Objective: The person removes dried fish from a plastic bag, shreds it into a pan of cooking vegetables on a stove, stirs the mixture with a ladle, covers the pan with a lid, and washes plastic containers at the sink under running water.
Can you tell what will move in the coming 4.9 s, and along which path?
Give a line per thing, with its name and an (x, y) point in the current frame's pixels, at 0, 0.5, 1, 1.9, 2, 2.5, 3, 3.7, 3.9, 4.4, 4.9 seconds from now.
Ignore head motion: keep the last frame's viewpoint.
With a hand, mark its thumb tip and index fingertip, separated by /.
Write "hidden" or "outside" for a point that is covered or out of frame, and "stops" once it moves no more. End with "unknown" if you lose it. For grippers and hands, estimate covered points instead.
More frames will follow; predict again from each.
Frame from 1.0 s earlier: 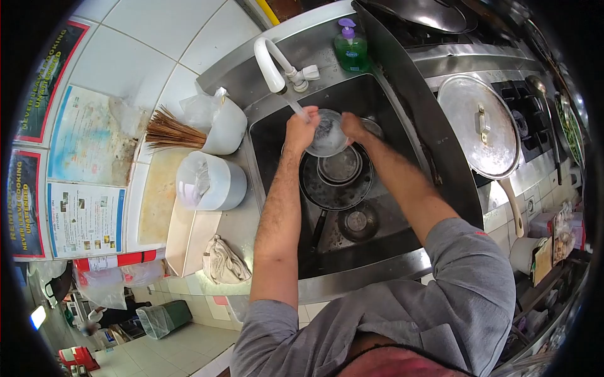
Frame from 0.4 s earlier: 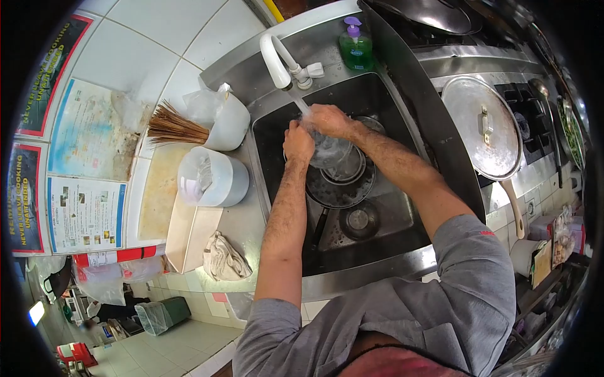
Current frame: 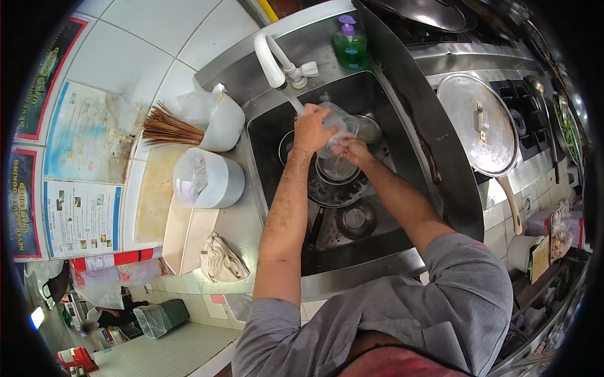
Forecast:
clear round plastic container: (334, 130) (329, 144) (307, 136) (327, 122) (327, 121) (316, 121) (325, 142) (353, 226) (363, 237) (431, 287) (523, 300)
left hand: (332, 122)/(326, 110) (314, 113)/(304, 105) (320, 155)/(315, 156) (317, 125)/(316, 130) (324, 129)/(321, 128) (325, 126)/(321, 125) (312, 141)/(312, 146) (314, 222)/(323, 220) (334, 233)/(340, 234) (390, 314)/(391, 315) (512, 308)/(515, 305)
right hand: (339, 139)/(336, 135) (321, 117)/(316, 114) (309, 115)/(303, 108) (290, 111)/(289, 114) (288, 105)/(286, 108) (316, 72)/(314, 59) (305, 63)/(312, 62) (383, 235)/(387, 218) (411, 278)/(415, 263) (470, 317)/(469, 307) (504, 330)/(502, 324)

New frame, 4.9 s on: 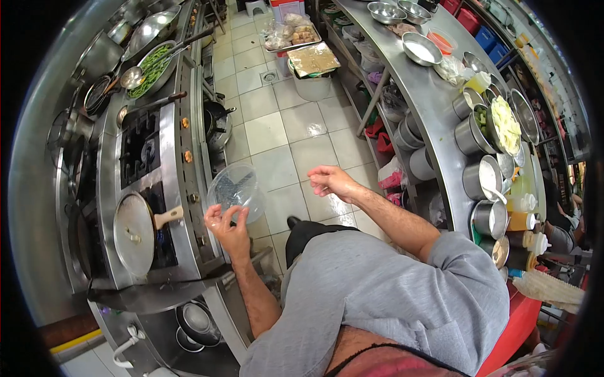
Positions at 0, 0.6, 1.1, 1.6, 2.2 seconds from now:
clear round plastic container: (236, 193) (297, 93) (311, 59) (318, 68) (316, 71)
left hand: (245, 211)/(238, 211) (292, 110)/(291, 101) (302, 60)/(294, 60) (310, 66)/(303, 72) (308, 69)/(303, 74)
right hand: (311, 178)/(308, 178) (311, 102)/(316, 101) (332, 62)/(333, 68) (378, 62)/(375, 64) (375, 61)/(376, 59)

